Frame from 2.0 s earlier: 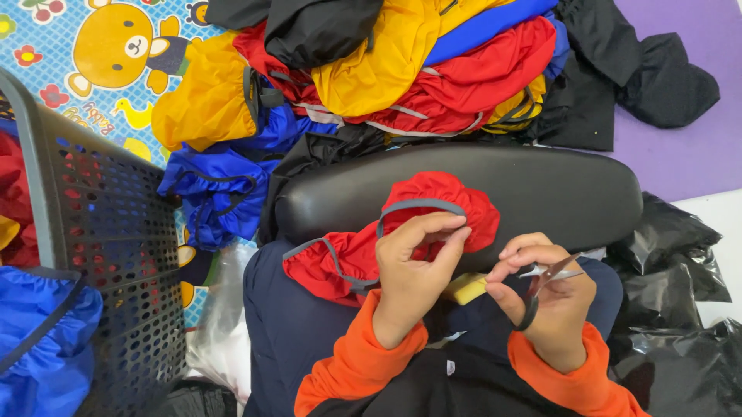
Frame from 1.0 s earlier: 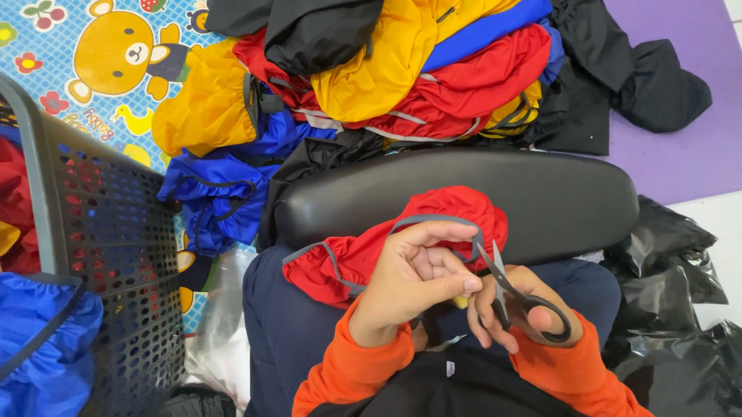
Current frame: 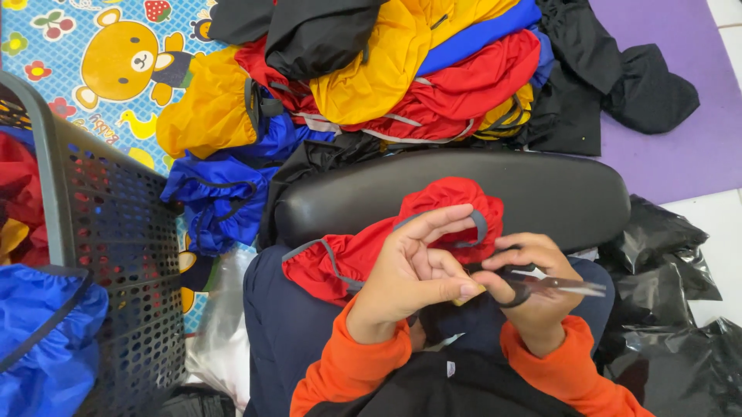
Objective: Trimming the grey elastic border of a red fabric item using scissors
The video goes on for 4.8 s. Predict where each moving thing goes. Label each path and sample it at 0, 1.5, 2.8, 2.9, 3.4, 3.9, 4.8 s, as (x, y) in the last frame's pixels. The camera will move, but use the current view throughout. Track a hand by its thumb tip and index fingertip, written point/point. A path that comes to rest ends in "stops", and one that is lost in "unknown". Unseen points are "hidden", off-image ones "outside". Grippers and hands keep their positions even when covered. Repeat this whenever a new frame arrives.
red fabric cover with grey elastic border: (388, 237) (462, 292) (484, 248) (460, 255) (421, 249) (406, 230) (436, 213)
black-handled scissors: (540, 284) (627, 310) (683, 263) (637, 254) (558, 253) (459, 236) (598, 166)
left hand: (475, 294)/(468, 212) (508, 335)/(477, 304) (367, 240)/(382, 226) (351, 235)/(360, 214) (410, 249)/(418, 223) (396, 255)/(397, 236) (309, 241)/(325, 217)
right hand: (472, 288)/(505, 264) (570, 321)/(587, 298) (613, 266)/(670, 239) (572, 261)/(620, 234) (481, 253)/(527, 227) (430, 236)/(456, 217) (562, 218)/(553, 189)

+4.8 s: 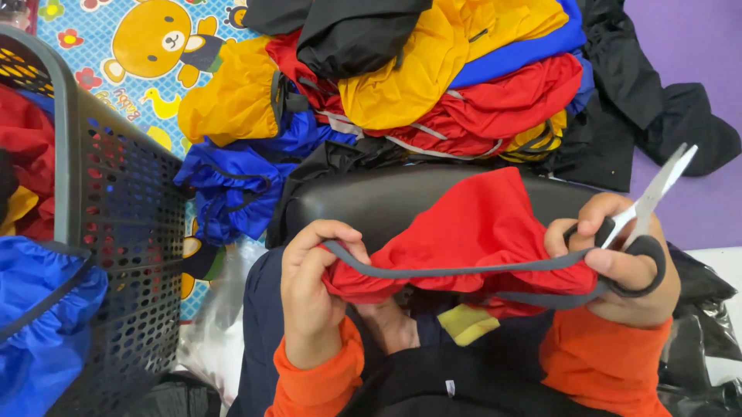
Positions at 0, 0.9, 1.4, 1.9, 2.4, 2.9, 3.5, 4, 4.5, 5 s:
red fabric cover with grey elastic border: (464, 243) (452, 246) (424, 246) (436, 259) (459, 251) (498, 259) (535, 272) (514, 258) (497, 276) (488, 266)
black-handled scissors: (638, 218) (577, 209) (589, 238) (550, 269) (574, 254) (619, 276) (638, 310) (641, 327) (543, 322) (538, 324)
left hand: (332, 255)/(351, 234) (354, 242)/(375, 226) (437, 256)/(442, 244) (432, 258)/(451, 269) (496, 308)/(466, 270) (509, 305)/(518, 256) (541, 321)/(541, 293) (533, 316)/(555, 303) (513, 302)/(518, 285) (504, 305)/(510, 286)
right hand: (593, 265)/(587, 234) (533, 219)/(562, 192) (517, 245)/(557, 218) (494, 287)/(521, 253) (527, 292)/(540, 257) (546, 306)/(569, 268) (572, 302)/(631, 270) (567, 314)/(631, 283) (504, 340)/(546, 296) (506, 331)/(548, 299)

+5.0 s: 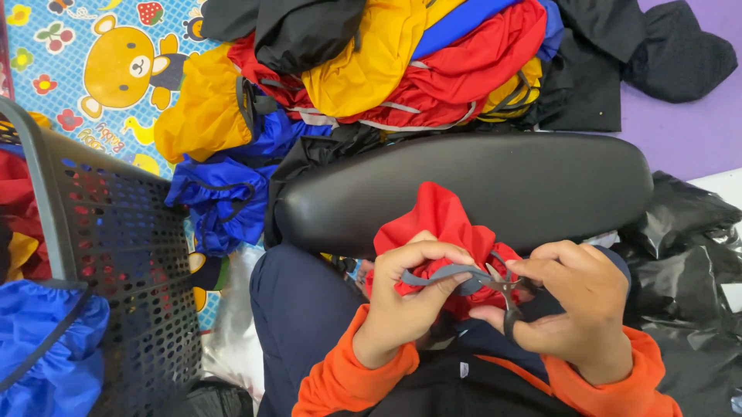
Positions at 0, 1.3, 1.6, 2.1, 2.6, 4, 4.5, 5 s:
red fabric cover with grey elastic border: (446, 243) (438, 253) (443, 262) (484, 243) (432, 232) (409, 239) stops
black-handled scissors: (506, 292) (527, 259) (545, 254) (669, 202) (501, 247) (529, 302) (486, 297) (484, 292)
left hand: (466, 279)/(468, 260) (431, 247)/(431, 233) (391, 235)/(396, 220) (397, 231)/(407, 223) (437, 233)/(433, 218) (425, 251)/(443, 245) (444, 279)/(446, 259) (440, 277)/(447, 265)
right hand: (478, 301)/(511, 267) (484, 286)/(494, 239) (512, 283)/(509, 246) (611, 210)/(652, 172) (470, 259)/(484, 225) (517, 344)/(493, 298) (509, 343)/(475, 330) (513, 328)/(474, 329)

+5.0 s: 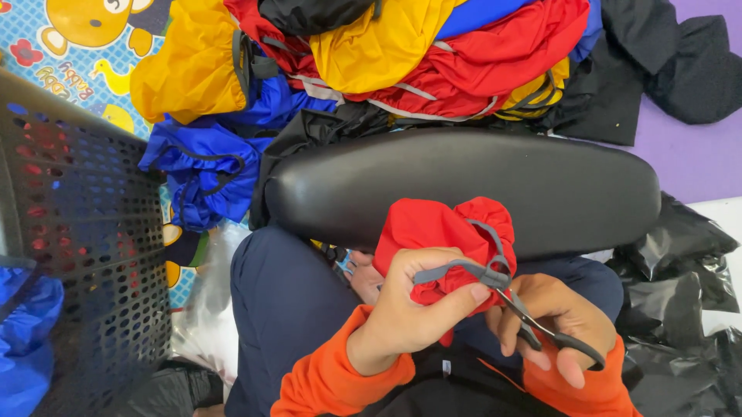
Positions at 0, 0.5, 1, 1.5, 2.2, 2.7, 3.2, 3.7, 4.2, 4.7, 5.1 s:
red fabric cover with grey elastic border: (446, 243) (440, 243) (434, 241) (436, 241) (447, 240) (447, 245) (428, 240) (425, 231) (433, 259) (438, 238) (436, 261)
black-handled scissors: (533, 322) (521, 316) (517, 317) (518, 318) (525, 324) (520, 324) (528, 270) (555, 272) (532, 258) (585, 278) (623, 285)
left hand: (477, 294)/(488, 282) (473, 289)/(480, 270) (474, 289)/(484, 274) (479, 295)/(491, 278) (480, 296)/(497, 278) (483, 295)/(494, 286) (417, 227)/(418, 206) (395, 236)/(398, 222) (394, 252)/(405, 246) (418, 269)/(418, 202) (431, 258)/(430, 251)
right hand: (581, 377)/(510, 356) (560, 366)/(511, 349) (559, 364)/(499, 346) (563, 373)/(500, 351) (555, 374)/(509, 344) (542, 374)/(512, 347) (474, 281)/(515, 239) (506, 304)/(517, 255) (498, 276)/(508, 249) (548, 317)/(554, 289) (579, 322)/(589, 293)

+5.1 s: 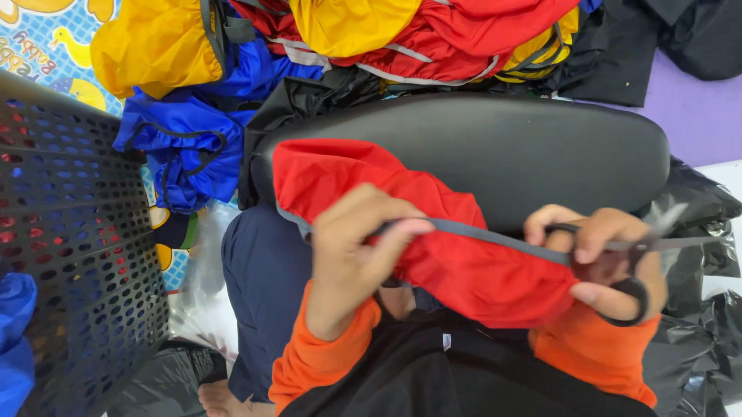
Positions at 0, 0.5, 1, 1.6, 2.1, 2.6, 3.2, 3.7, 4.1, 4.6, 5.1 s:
red fabric cover with grey elastic border: (429, 232) (446, 222) (428, 210) (396, 217) (425, 232) (402, 220) (406, 217) (395, 223) stops
black-handled scissors: (626, 253) (669, 263) (624, 253) (519, 241) (603, 240) (589, 268) (580, 279) (541, 298) (511, 297) (506, 294) (505, 289)
left hand: (423, 229)/(422, 222) (352, 198)/(347, 198) (514, 294)/(507, 208) (421, 215)/(418, 187) (369, 214)/(370, 189) (311, 201)/(271, 165) (454, 276)/(469, 258) (457, 285)/(474, 268) (451, 284)/(481, 271) (456, 287)/(481, 271) (455, 283)/(477, 263)
right hand: (578, 292)/(589, 262) (604, 257)/(664, 246) (552, 219)/(609, 214) (468, 257)/(487, 227) (564, 280)/(563, 234) (533, 286)/(563, 237) (512, 287)/(550, 245) (514, 337)/(500, 273) (491, 342)/(496, 289) (480, 328)/(490, 276) (481, 318)/(489, 271)

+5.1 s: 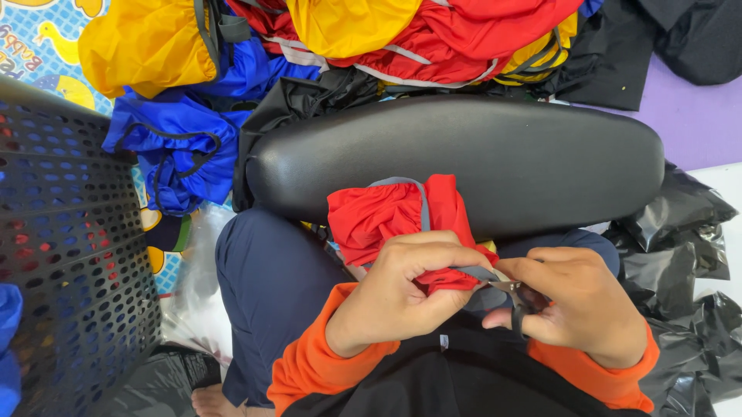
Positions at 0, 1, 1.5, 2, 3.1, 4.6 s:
red fabric cover with grey elastic border: (403, 226) (400, 228) (411, 233) (413, 232) (408, 220) (427, 244)
black-handled scissors: (511, 294) (571, 295) (573, 232) (578, 242) (603, 235) (615, 258)
left hand: (463, 291)/(487, 271) (465, 273)/(478, 258) (479, 286)/(493, 271) (492, 300)/(492, 283) (413, 281)/(468, 279) (473, 261)/(434, 252)
right hand: (487, 323)/(495, 276) (500, 281)/(552, 250) (539, 247)/(547, 217) (530, 270)/(538, 227) (538, 266)/(563, 223) (543, 282)/(572, 242)

